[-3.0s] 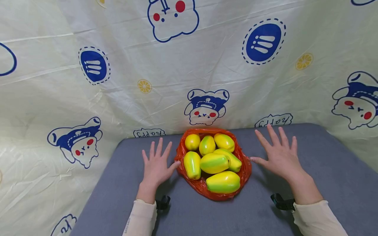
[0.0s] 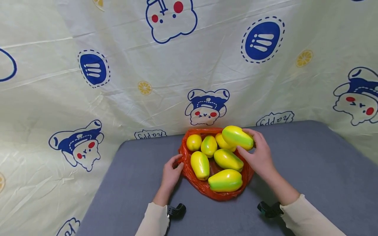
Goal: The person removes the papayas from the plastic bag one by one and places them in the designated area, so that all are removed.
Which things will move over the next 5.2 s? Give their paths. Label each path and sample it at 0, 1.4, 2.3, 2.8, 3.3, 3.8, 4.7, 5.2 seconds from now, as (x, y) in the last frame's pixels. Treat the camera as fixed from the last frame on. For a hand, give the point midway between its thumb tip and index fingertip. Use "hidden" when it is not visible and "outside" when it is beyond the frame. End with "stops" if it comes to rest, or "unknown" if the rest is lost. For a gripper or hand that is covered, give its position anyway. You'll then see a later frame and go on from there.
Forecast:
yellow-green papaya: (237, 138) (258, 141) (257, 147) stops
yellow-green papaya: (228, 160) (228, 160) (228, 160) (228, 160) (228, 160) (227, 159) (231, 147) (244, 141)
right hand: (246, 138) (267, 140) (256, 137) (238, 145) (230, 153) (232, 154) (238, 143) (251, 136)

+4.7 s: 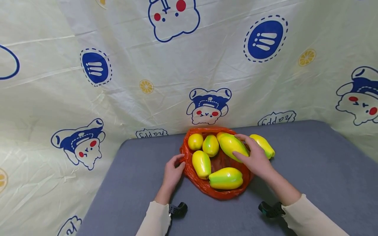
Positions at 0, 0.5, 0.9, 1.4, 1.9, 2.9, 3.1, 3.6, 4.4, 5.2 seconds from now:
yellow-green papaya: (233, 147) (246, 140) (258, 138) (269, 138) (277, 139) (283, 146) (282, 146) stops
right hand: (240, 143) (253, 136) (265, 133) (277, 133) (285, 134) (290, 141) (290, 141) (289, 139) (254, 140) (233, 165)

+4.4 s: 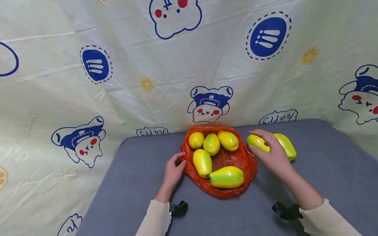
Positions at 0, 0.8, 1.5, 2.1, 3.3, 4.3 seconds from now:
yellow-green papaya: (227, 177) (227, 177) (227, 177) (228, 176) (249, 142) (297, 132)
right hand: (256, 139) (234, 164) (233, 172) (234, 172) (258, 141) (305, 132)

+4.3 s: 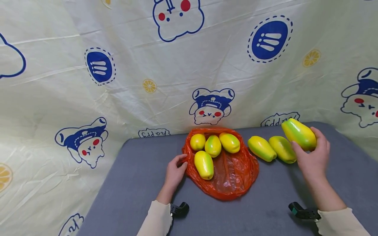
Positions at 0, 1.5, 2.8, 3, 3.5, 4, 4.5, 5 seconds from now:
yellow-green papaya: (299, 134) (305, 149) stops
left hand: (194, 157) (194, 157) (194, 157) (194, 157) (194, 157) (194, 157) (194, 155) (201, 153)
right hand: (307, 134) (314, 149) (267, 135) (258, 139) (251, 145) (252, 148) (250, 153) (249, 154)

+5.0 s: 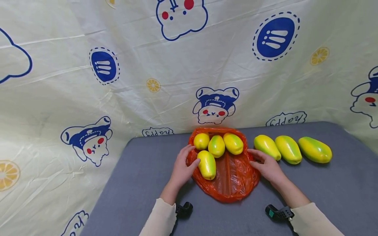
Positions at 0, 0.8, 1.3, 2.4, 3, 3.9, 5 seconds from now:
yellow-green papaya: (207, 165) (207, 165) (206, 165) (186, 152) (174, 154) (172, 158) (172, 158)
left hand: (204, 152) (215, 163) (214, 162) (195, 150) (182, 151) (181, 155) (184, 144)

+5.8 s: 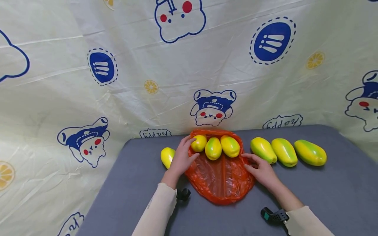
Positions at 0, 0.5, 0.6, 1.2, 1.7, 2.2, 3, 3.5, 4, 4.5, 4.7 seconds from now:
yellow papaya: (198, 143) (199, 143) (199, 143) (199, 143) (198, 143) (198, 143) (192, 144) (177, 144) (157, 152) (149, 159) (149, 161)
left hand: (204, 145) (206, 143) (206, 143) (206, 142) (206, 142) (205, 142) (197, 144) (181, 146) (162, 154) (154, 159) (154, 161)

